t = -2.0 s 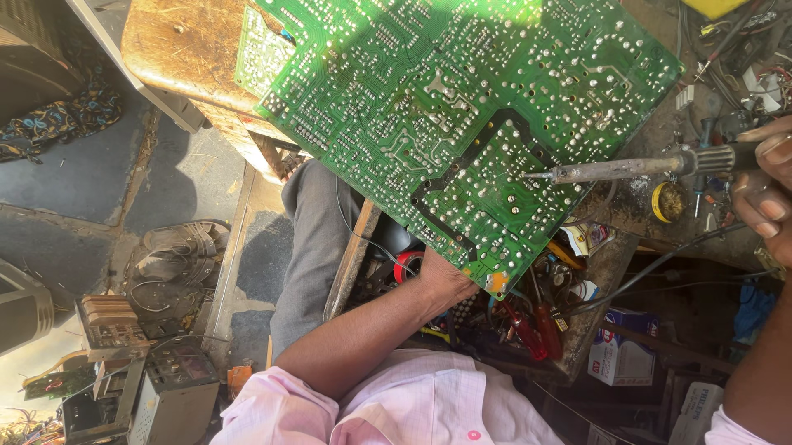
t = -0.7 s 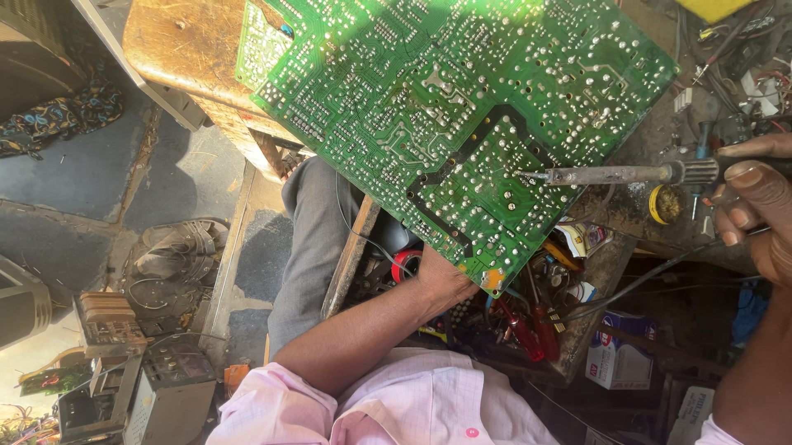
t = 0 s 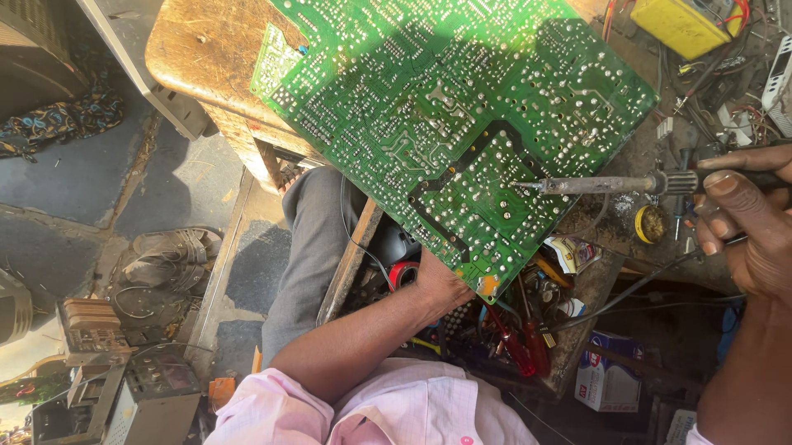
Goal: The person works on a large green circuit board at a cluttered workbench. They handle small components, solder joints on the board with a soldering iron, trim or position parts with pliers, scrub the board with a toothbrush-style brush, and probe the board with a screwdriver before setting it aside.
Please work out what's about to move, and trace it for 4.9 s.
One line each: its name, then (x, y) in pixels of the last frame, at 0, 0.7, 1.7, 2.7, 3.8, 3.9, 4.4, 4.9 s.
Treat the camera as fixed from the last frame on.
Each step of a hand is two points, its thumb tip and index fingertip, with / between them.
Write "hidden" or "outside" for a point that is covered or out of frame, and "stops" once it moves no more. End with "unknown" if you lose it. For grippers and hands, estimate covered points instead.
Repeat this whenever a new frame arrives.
soldering iron: (668, 183) (665, 188) (685, 194) (659, 195) (649, 205) stops
left hand: (476, 221)/(485, 207) (464, 215)/(488, 207) (456, 209)/(484, 207) (481, 227)/(488, 219) (462, 215)/(491, 210) (457, 212)/(491, 207) (462, 213)/(492, 208) (481, 226)/(490, 210)
right hand: (716, 174)/(713, 172) (714, 182)/(710, 183) (745, 194)/(730, 203) (718, 192)/(703, 205) (692, 211)/(696, 208) stops

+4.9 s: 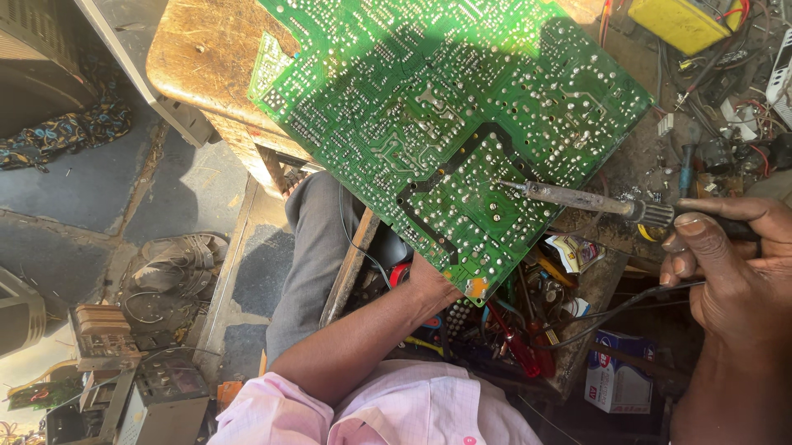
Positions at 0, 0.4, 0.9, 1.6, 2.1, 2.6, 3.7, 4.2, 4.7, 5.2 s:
large green circuit board: (437, 94) (437, 95) (437, 94) (439, 96) (439, 95) (439, 95) (411, 100) (337, 75) (391, 95) (405, 82)
soldering iron: (643, 213) (649, 213) (652, 219) (653, 218) (653, 224) (652, 224) (767, 258) (756, 303) hidden hidden
left hand: (472, 231)/(482, 215) (474, 231)/(483, 212) (465, 226)/(478, 211) (450, 215)/(481, 210) (470, 232)/(478, 218) (449, 217)/(482, 213) (460, 264)/(457, 239) (375, 252)/(372, 229) (397, 256)/(395, 239) (422, 240)/(427, 227)
right hand: (689, 216)/(694, 213) (713, 218)/(709, 227) (713, 219)/(703, 227) (716, 218)/(706, 231) (703, 229)/(704, 228) (710, 226)/(702, 232) outside/(783, 308) (762, 329)/(773, 323) (664, 254)/(678, 254) (449, 297)/(486, 260)

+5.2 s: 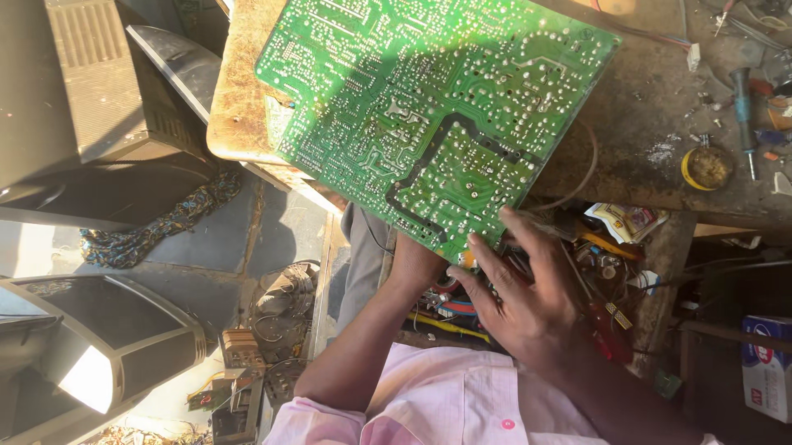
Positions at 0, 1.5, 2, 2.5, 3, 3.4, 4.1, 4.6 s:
large green circuit board: (415, 93) (428, 120) stops
small electronic component with wire leads: hidden (531, 252) (541, 263) (541, 262) (539, 259) (527, 247) (523, 242) (550, 236)
round yellow flux tin: (707, 168) (707, 168) (707, 168) (707, 168) (707, 168) (707, 168) (707, 168) (626, 218)
left hand: (460, 231)/(464, 217) (524, 260)/(523, 244) (532, 269)/(528, 254) (532, 268)/(529, 252) (528, 262)/(522, 251) (519, 251)/(508, 240) (515, 253)/(507, 240) (542, 245)/(530, 238)
right hand: (457, 271)/(473, 230) (539, 259)/(559, 244) (548, 269)/(576, 262) (547, 267)/(571, 257) (552, 267)/(568, 260) (553, 260)/(574, 250) (675, 204)/(743, 192) (603, 235)/(656, 212)

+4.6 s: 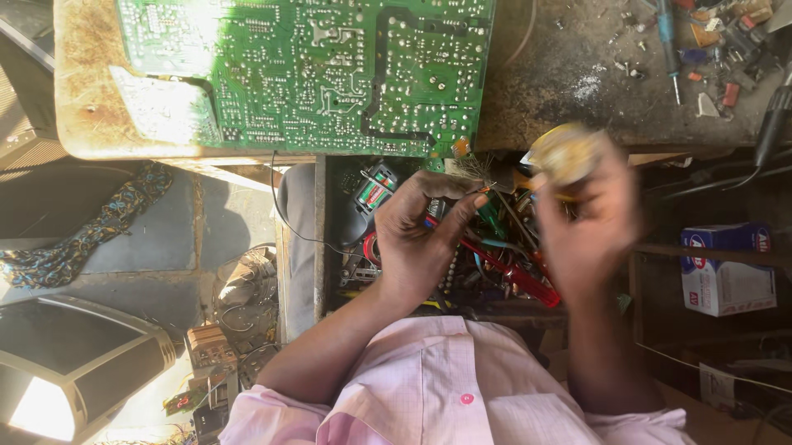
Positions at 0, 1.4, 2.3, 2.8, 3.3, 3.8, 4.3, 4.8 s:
soldering iron: (778, 105) (778, 105) (758, 237) (633, 244) (619, 240) (612, 240) (626, 242) (617, 243)
round yellow flux tin: (564, 156) (596, 106) stops
left hand: (480, 200)/(465, 194) (458, 200)/(451, 186) (472, 190)/(485, 177) (469, 198)/(490, 185) (469, 200)/(490, 186) (472, 198)/(489, 187) (471, 193)/(485, 182) (475, 194)/(482, 183)
right hand: (544, 177)/(594, 145) (760, 138)/outside (791, 266)/(788, 257) (682, 252)/(708, 246) (670, 250)/(695, 237) (664, 244)/(683, 235) (679, 250)/(696, 241) (669, 256)/(690, 246)

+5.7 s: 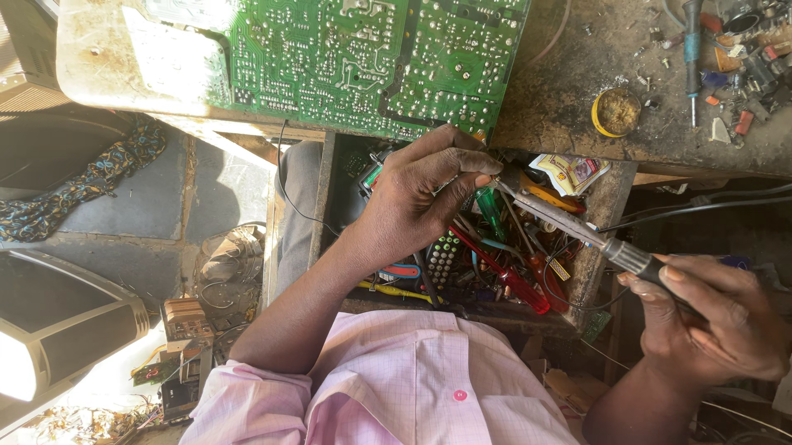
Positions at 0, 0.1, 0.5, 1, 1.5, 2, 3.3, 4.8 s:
soldering iron: (619, 252) (616, 255) (624, 250) (757, 213) outside hidden hidden hidden
small electronic component with wire leads: (494, 178) (494, 178) (486, 169) (462, 188) (444, 203) (407, 201) (480, 205) (502, 216)
blue-handled pliers: hidden hidden hidden hidden hidden hidden (551, 267) (506, 273)
left hand: (482, 182)/(495, 168) (481, 182)/(494, 167) (477, 171)/(485, 158) (464, 180)/(465, 174) (434, 209)/(439, 198) (400, 208)/(404, 197) (469, 207)/(483, 198) (493, 216)/(510, 212)
right hand: (642, 284)/(675, 269) (638, 282)/(670, 269) (654, 274)/(678, 262) (778, 252)/(791, 241) outside (657, 181)/(658, 186) (557, 290)/(551, 247) (510, 292)/(480, 262)

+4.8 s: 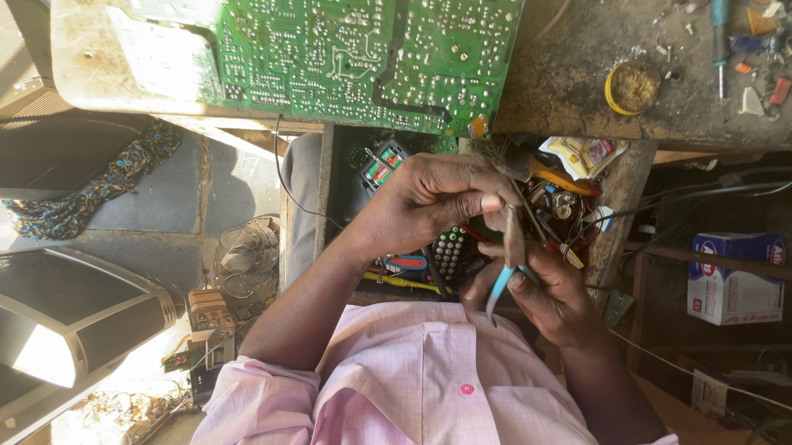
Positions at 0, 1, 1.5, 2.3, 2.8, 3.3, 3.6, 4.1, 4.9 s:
small electronic component with wire leads: (506, 203) (506, 195) (516, 196) (557, 54) (527, 18) (511, 27) (516, 47) (526, 71) (525, 75)
blue-handled pliers: (512, 262) (508, 256) (510, 252) (549, 145) (537, 127) (539, 132) (549, 138) (538, 149) (536, 148)
left hand: (496, 203)/(514, 199) (493, 199)/(508, 190) (499, 197)/(514, 189) (534, 60)/(554, 44) (500, 28)/(518, 12) (488, 35)/(515, 9) (497, 51)/(523, 42) (500, 63)/(531, 58) (502, 71)/(529, 68)
right hand: (517, 282)/(486, 251) (516, 274)/(480, 249) (520, 269)/(484, 240) (564, 159)/(519, 144) (550, 140)/(510, 113) (546, 150)/(512, 122) (554, 154)/(517, 132) (545, 160)/(509, 117) (548, 157)/(507, 147)

